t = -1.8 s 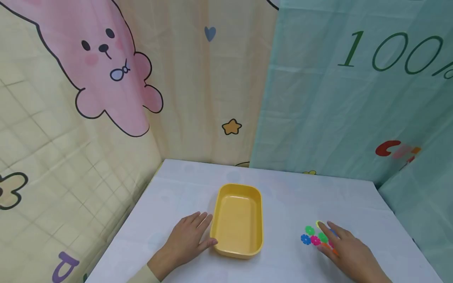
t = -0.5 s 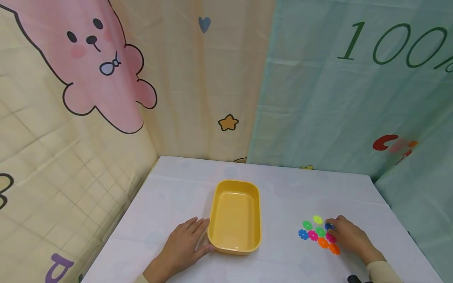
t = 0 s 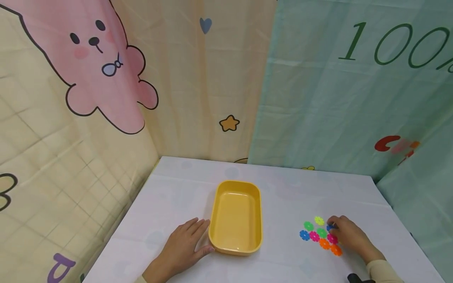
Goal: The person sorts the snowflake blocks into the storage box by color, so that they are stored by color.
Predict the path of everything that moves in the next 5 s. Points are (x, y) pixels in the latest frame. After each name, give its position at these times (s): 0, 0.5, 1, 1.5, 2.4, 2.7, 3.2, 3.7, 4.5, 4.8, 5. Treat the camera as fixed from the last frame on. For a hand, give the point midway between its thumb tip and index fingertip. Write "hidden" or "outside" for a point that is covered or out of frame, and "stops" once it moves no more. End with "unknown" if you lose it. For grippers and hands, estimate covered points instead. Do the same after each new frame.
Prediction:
blue snowflake block: (330, 228) (331, 228) (325, 224) (293, 199) (245, 189) (236, 199) (226, 219) (222, 238) stops
right hand: (328, 232) (329, 231) (326, 223) (293, 198) (244, 188) (235, 198) (226, 218) (222, 237) (219, 237) (222, 226) (230, 216)

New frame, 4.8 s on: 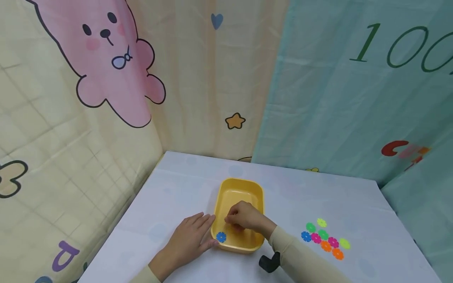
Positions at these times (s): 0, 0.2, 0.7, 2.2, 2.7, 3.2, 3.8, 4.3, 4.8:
blue snowflake block: (306, 236) (306, 236) (306, 236) (306, 236) (306, 233) (306, 234) (295, 230) (275, 205) (260, 195)
right hand: (224, 223) (233, 214) (263, 198) (305, 229) (303, 236) (304, 237) (294, 226) (275, 201) (258, 192)

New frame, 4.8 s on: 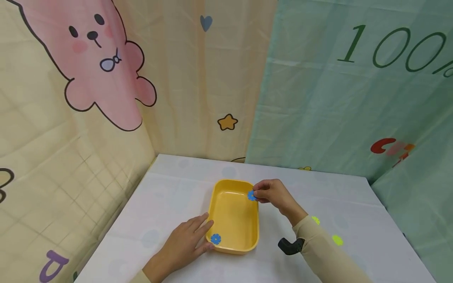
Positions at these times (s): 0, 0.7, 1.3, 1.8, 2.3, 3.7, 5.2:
blue snowflake block: (253, 196) (231, 195) (223, 217) (227, 237) (224, 240) stops
right hand: (251, 193) (229, 194) (221, 216) (224, 235) (222, 238) (258, 188) (327, 235)

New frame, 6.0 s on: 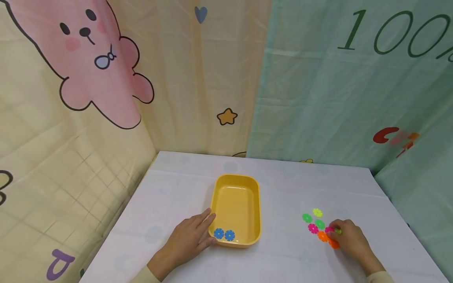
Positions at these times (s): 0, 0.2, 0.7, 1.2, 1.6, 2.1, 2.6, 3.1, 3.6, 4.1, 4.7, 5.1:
pink snowflake block: (329, 230) (329, 231) (326, 225) (291, 192) (249, 193) (227, 207) (220, 215) (218, 223) stops
yellow snowflake block: (338, 232) (335, 234) (328, 237) stops
right hand: (329, 234) (329, 233) (329, 223) (293, 191) (250, 192) (228, 206) (221, 214) (219, 221) (220, 222) (232, 202) (271, 198) (294, 206)

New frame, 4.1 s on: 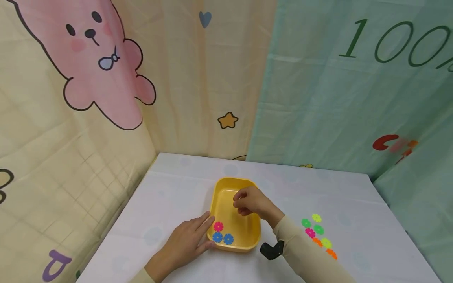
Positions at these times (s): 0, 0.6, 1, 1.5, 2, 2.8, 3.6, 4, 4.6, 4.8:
pink snowflake block: (310, 233) (310, 233) (310, 233) (310, 233) (310, 233) (308, 232) (291, 218) (274, 201) (246, 198) (239, 202)
right hand: (232, 205) (270, 202) (293, 209) (312, 225) (309, 231) (308, 235) (292, 216) (275, 198) (247, 196) (239, 200)

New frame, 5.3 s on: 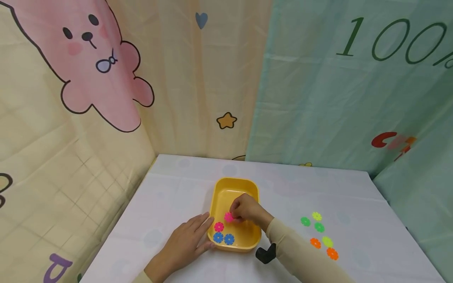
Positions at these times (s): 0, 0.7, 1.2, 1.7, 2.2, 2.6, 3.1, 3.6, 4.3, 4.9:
pink snowflake block: (229, 217) (229, 226) stops
right hand: (230, 216) (230, 225) (229, 226) (228, 220) (246, 193) (276, 187) (296, 194) (311, 207) (319, 227) (318, 227)

